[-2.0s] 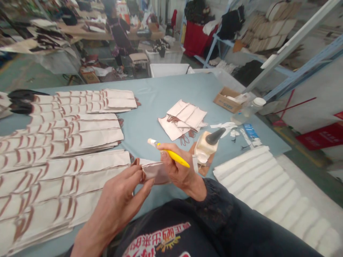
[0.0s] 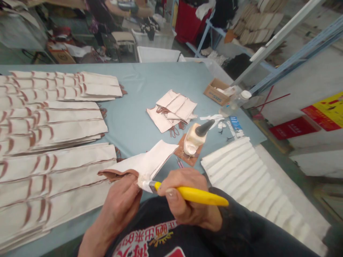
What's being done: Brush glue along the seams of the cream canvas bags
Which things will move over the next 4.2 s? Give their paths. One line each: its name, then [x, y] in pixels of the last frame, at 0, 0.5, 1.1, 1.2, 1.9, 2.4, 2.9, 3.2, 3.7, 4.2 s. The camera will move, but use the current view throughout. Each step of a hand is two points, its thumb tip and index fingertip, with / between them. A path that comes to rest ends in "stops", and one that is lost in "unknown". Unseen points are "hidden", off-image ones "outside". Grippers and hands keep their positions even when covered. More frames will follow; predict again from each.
yellow-handled glue brush: [182, 193] [179, 171] [176, 144] [177, 144] [156, 145] [173, 138] [172, 149] [181, 171] [163, 181] [195, 140]
cream canvas bag with brown trim: [140, 166] [142, 163] [137, 159] [138, 158] [134, 162] [144, 159] [148, 172] [151, 171] [157, 158] [146, 165]
left hand: [138, 184]/[148, 191] [137, 180]/[147, 188] [136, 176]/[148, 173] [136, 175]/[147, 172] [132, 174]/[143, 164] [130, 168]/[129, 174] [139, 172]/[130, 176] [140, 172]/[129, 175] [142, 171]/[138, 176] [135, 170]/[130, 182]
right hand: [167, 186]/[162, 196] [168, 168]/[162, 179] [171, 136]/[167, 151] [169, 135]/[164, 152] [142, 141]/[145, 160] [175, 128]/[165, 142] [166, 145]/[158, 149] [166, 173]/[159, 169] [145, 187]/[137, 186] [192, 134]/[188, 138]

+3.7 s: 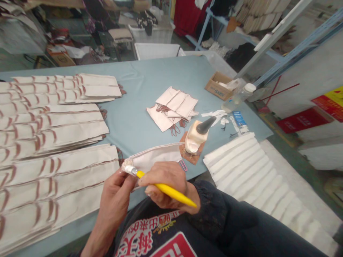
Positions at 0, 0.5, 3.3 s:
yellow-handled glue brush: [158, 186] [193, 141] [177, 152]
cream canvas bag with brown trim: [154, 160] [149, 166] [86, 113]
left hand: [140, 174]/[136, 179] [132, 173]/[128, 185] [114, 102]/[111, 102]
right hand: [138, 194]/[132, 191] [189, 134]/[186, 138] [181, 145]/[174, 152]

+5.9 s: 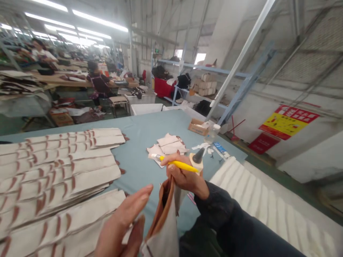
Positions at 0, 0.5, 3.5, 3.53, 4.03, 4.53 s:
yellow-handled glue brush: [174, 163] [180, 156] [206, 178] [206, 178] [202, 177] [214, 177]
cream canvas bag with brown trim: [165, 218] [176, 210] hidden hidden hidden [168, 218]
right hand: [168, 166]/[159, 167] [183, 155]/[170, 156] [206, 172]/[201, 178] [206, 172]/[201, 178] [201, 180]/[198, 178] [214, 176]/[209, 177]

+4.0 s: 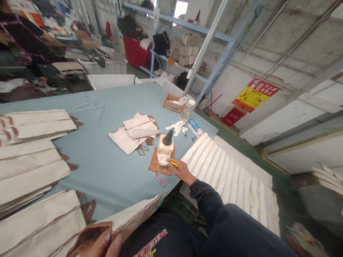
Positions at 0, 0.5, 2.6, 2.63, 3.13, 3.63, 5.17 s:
yellow-handled glue brush: [171, 161] [179, 163] [156, 237] [153, 234] [150, 238] [171, 222] [133, 212]
cream canvas bag with brown trim: hidden [125, 217] outside outside outside [116, 234] [100, 212]
right hand: [170, 164]/[167, 162] [179, 162]/[175, 163] [147, 239]/[134, 235] [148, 237]/[134, 231] [134, 246]/[120, 253] [158, 239]/[153, 221] [129, 194]/[129, 207]

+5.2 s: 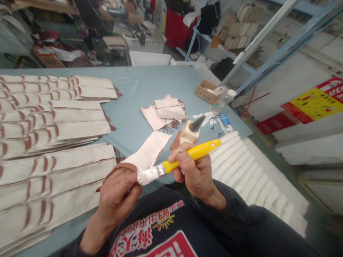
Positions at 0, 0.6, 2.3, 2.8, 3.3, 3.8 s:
yellow-handled glue brush: [180, 162] [169, 149] [175, 145] [183, 146] [180, 156] [189, 154]
cream canvas bag with brown trim: [142, 158] [140, 162] [137, 166] [135, 156] [129, 155] [129, 156]
left hand: [136, 176]/[143, 187] [134, 177]/[141, 180] [124, 163]/[123, 154] [119, 179]/[128, 186] stops
right hand: [181, 145]/[172, 159] [176, 133]/[165, 146] [168, 144]/[159, 138] [189, 135]/[174, 145] [166, 152]/[164, 160] [181, 143]/[173, 156]

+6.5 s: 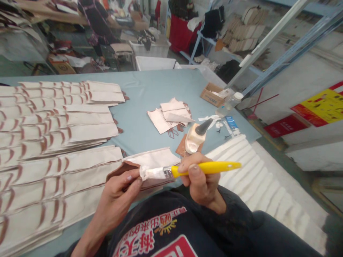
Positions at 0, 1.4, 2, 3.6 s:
yellow-handled glue brush: [190, 170] [179, 151] [173, 153] [190, 141]
cream canvas bag with brown trim: [147, 166] [156, 178] [151, 180] [151, 182]
left hand: [142, 177]/[151, 174] [145, 177]/[147, 166] [143, 177]/[145, 172] [142, 192]/[141, 206]
right hand: [193, 159]/[179, 166] [180, 145]/[169, 153] [169, 152]/[161, 156] [193, 134]/[180, 141]

